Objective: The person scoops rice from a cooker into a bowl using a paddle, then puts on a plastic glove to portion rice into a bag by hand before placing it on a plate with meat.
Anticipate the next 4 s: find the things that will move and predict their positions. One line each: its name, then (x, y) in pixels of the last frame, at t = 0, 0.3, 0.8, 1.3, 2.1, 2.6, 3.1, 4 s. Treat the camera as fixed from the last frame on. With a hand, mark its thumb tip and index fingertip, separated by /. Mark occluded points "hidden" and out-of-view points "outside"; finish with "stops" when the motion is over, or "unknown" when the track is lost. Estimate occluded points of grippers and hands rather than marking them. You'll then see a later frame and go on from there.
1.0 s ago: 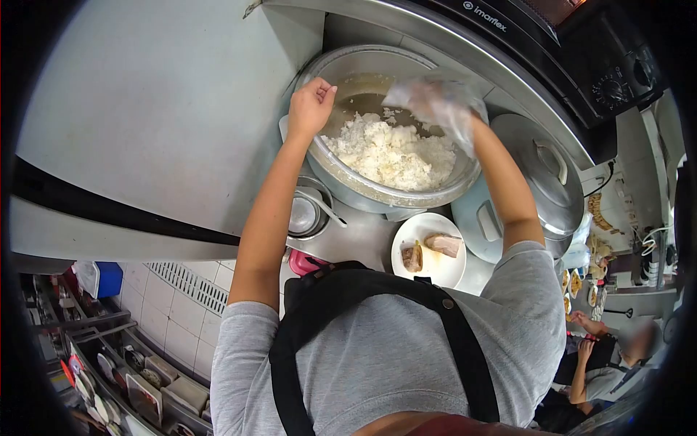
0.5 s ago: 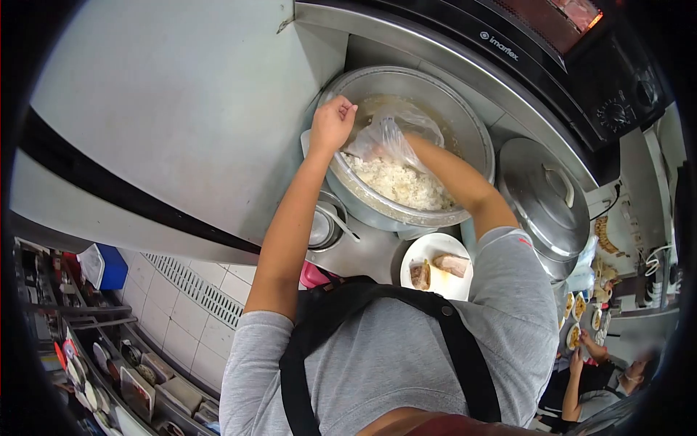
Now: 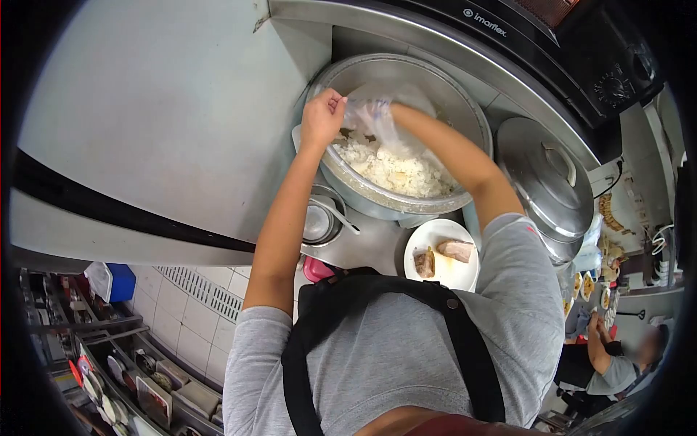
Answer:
clear plastic bag: (383, 118) (366, 123) (401, 138) (456, 141) (460, 144) (472, 133) (431, 145) (444, 138)
right hand: (361, 115)/(353, 107) (339, 125)/(335, 117) (377, 144)/(370, 137) (424, 132)/(419, 133) (439, 130)/(423, 130) (448, 107)/(440, 102) (397, 147)/(396, 136) (402, 146)/(396, 131)

